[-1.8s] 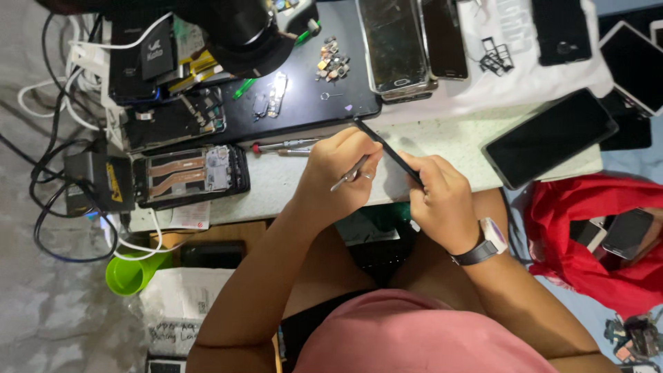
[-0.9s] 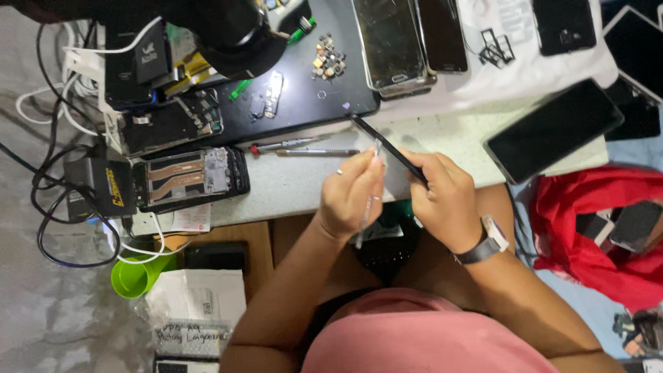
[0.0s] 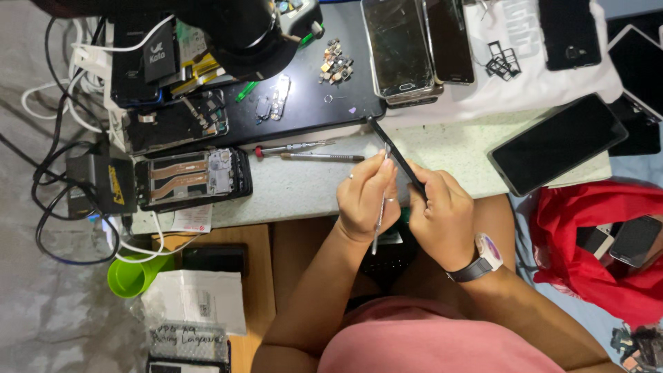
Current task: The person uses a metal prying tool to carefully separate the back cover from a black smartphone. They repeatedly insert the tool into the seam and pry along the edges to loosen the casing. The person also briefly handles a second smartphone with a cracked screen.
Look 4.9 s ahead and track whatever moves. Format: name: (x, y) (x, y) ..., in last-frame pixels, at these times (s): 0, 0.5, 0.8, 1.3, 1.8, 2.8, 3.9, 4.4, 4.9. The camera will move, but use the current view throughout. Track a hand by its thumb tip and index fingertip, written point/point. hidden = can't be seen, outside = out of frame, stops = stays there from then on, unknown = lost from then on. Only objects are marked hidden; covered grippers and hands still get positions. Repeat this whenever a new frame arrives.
black smartphone with cracked screen: (400, 161) (397, 165) (401, 166) (404, 165) (405, 164) (418, 157) (433, 150) stops
thin metal prying tool: (381, 204) (371, 211) (363, 189) (373, 175) hidden hidden hidden hidden hidden
left hand: (394, 165)/(390, 158) (371, 196)/(388, 178) (369, 192)/(373, 173) (380, 181)/(379, 163) (364, 179)/(377, 148) (371, 151)/(377, 145) (367, 121)/(371, 126) (387, 137)/(368, 135) (388, 121)/(381, 126)
right hand: (414, 186)/(412, 166) (423, 195)/(409, 165) (418, 203)/(406, 174) (417, 199)/(406, 174) (421, 195)/(409, 171) (433, 178)/(427, 155) (437, 165)/(427, 147) stops

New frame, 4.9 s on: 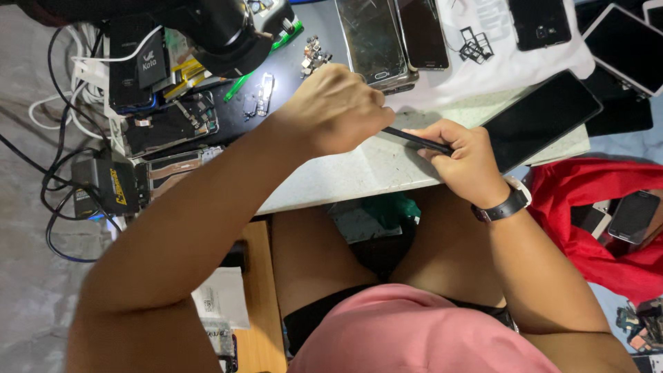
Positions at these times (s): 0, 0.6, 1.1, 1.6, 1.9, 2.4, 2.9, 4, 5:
black smartphone with cracked screen: (421, 140) (401, 131) stops
thin metal prying tool: hidden (309, 110) (289, 120) (325, 144) (309, 163) (331, 117) (336, 119) (362, 111) (384, 110)
left hand: (374, 112)/(368, 117) (371, 129)/(367, 127) (356, 131)/(366, 122) (330, 145)/(341, 137) (326, 161)/(322, 130) (358, 125)/(353, 114) (359, 121)/(355, 115) (368, 127)/(372, 122) (381, 125)/(385, 115)
right hand: (426, 152)/(413, 135) (400, 130)/(404, 124) (400, 127)/(408, 130) (399, 129)/(409, 134) stops

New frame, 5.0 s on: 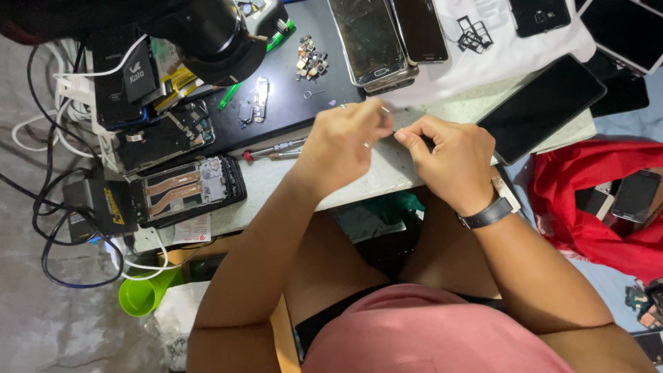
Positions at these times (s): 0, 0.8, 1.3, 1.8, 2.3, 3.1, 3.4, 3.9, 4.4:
black smartphone with cracked screen: (396, 135) (395, 138) (402, 135) (395, 136) (402, 133) (425, 117) (422, 123) (423, 123) (427, 129)
thin metal prying tool: (381, 114) (379, 106) (372, 111) (364, 116) (349, 107) (350, 144) (351, 156) (363, 183) (364, 167)
left hand: (379, 130)/(383, 120) (376, 132)/(374, 122) (384, 140)/(389, 136) (380, 127)/(378, 124) (377, 120)/(367, 114) (382, 135)/(370, 133) (385, 135)/(370, 143) (394, 151)/(384, 158) (404, 147)/(388, 151)
right hand: (400, 134)/(409, 137) (396, 141)/(406, 144) (399, 136)/(410, 142) (397, 135)/(405, 136) (409, 133)/(412, 131) (448, 91)/(466, 69) (460, 88)/(455, 91) (462, 89)/(455, 94) (463, 94)/(455, 96)

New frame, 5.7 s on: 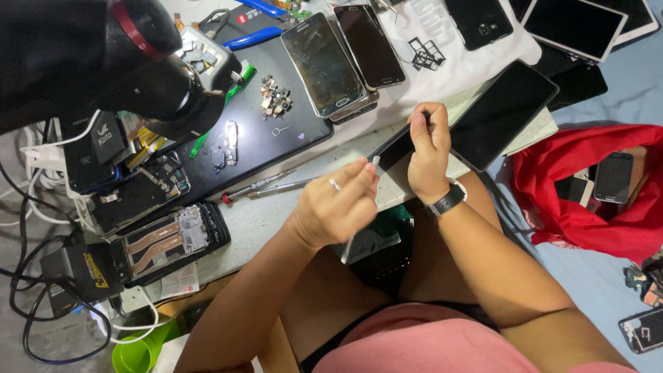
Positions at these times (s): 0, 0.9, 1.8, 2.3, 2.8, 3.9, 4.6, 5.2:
black smartphone with cracked screen: (392, 150) (391, 153) (385, 155) (383, 156) (388, 151) (380, 156) (369, 151) (366, 150)
thin metal prying tool: (358, 212) (341, 209) (320, 167) (320, 159) (364, 220) (324, 146) (293, 183) (298, 203)
left hand: (375, 178)/(362, 194) (366, 178)/(362, 178) (362, 163)/(345, 168) (363, 161)/(344, 163) (373, 177)/(366, 190) (362, 153)/(342, 155) (315, 168)/(306, 164) (320, 179)/(310, 179)
right hand: (418, 115)/(413, 119) (418, 115)/(413, 116) (414, 120)/(409, 123) (417, 118)/(411, 121) (415, 116)/(411, 120) (411, 115)/(409, 117) (391, 115)/(399, 99) (385, 112)/(394, 96)

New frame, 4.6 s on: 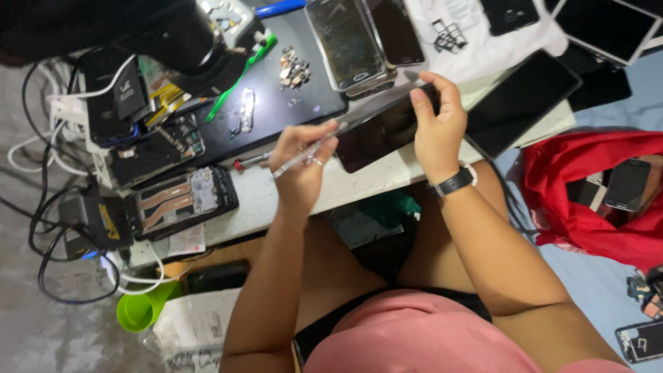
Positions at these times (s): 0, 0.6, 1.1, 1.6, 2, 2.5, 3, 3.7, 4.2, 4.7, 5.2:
black smartphone with cracked screen: (387, 127) (384, 127) (387, 126) (387, 127) (386, 128) (389, 129) (379, 128) (358, 148) (379, 116) (393, 128) (397, 122)
thin metal prying tool: (310, 151) (313, 172) (302, 151) (308, 150) (295, 130) (307, 166) (285, 176) (278, 166) (313, 148) (334, 142) (338, 135)
left hand: (333, 138)/(324, 134) (336, 150)/(326, 149) (336, 133)/(325, 136) (339, 135)/(323, 139) (334, 125)/(316, 130) (337, 152)/(328, 149) (312, 150)/(308, 147) (307, 150)/(295, 148) (339, 133)/(329, 120) (362, 130)/(360, 112) (365, 126)/(362, 104)
right hand: (415, 92)/(424, 76) (409, 88)/(420, 73) (405, 91)/(425, 76) (404, 93)/(422, 80) (405, 92)/(423, 79) (404, 93)/(422, 79) (399, 92)/(411, 84) (371, 128)/(392, 116) (412, 118)/(409, 112) (421, 113)/(407, 109) (423, 104)/(411, 103)

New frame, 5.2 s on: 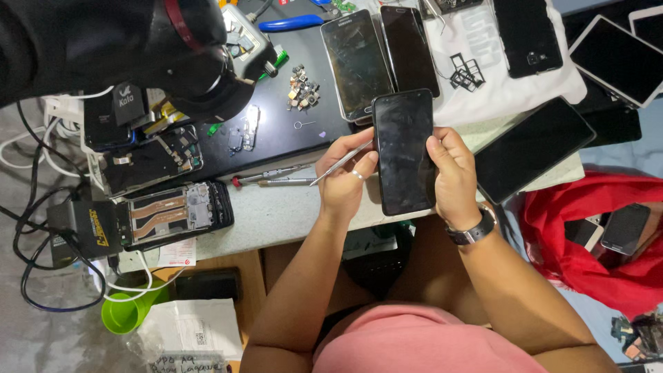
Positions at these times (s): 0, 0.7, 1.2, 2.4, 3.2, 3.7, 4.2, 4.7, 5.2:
black smartphone with cracked screen: (405, 152) (425, 148) (422, 147) (427, 149) (430, 149) (429, 155) (434, 148) stops
thin metal prying tool: (343, 162) (327, 180) (341, 189) (353, 191) (358, 183) (372, 161) (357, 221) (287, 221) (326, 202)
left hand: (372, 154)/(370, 131) (355, 175)/(358, 167) (369, 174)/(365, 174) (383, 167)/(372, 174) (391, 157)/(380, 162) (405, 133)/(393, 142) (380, 193)/(371, 200) (296, 216)/(290, 220) (321, 208)/(318, 196)
right hand: (433, 137)/(420, 134) (432, 136)/(440, 122) (429, 134)/(442, 124) (429, 138)/(447, 124) (430, 139)/(449, 123) (432, 144)/(452, 126) (437, 139)/(457, 125) (446, 138)/(460, 122) (447, 140)/(460, 123)

